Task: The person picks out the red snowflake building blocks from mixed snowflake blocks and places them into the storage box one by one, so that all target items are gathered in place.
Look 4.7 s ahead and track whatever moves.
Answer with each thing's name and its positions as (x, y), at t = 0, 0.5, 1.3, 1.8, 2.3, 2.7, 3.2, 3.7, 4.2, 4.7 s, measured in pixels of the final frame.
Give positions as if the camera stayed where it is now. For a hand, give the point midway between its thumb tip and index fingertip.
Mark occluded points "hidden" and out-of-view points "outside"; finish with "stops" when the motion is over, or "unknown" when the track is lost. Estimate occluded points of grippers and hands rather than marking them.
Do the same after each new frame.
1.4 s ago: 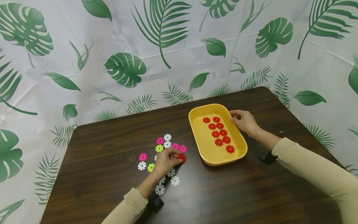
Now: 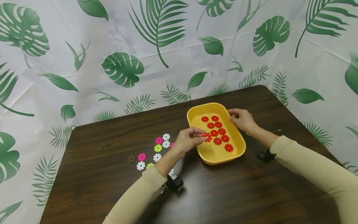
red snowflake building block: (208, 137) (220, 141) (224, 146) (223, 150) (221, 150) stops
left hand: (207, 136) (220, 139) (224, 144) (223, 147) (222, 148) (221, 149) (220, 149) (220, 150) (220, 149) (222, 147)

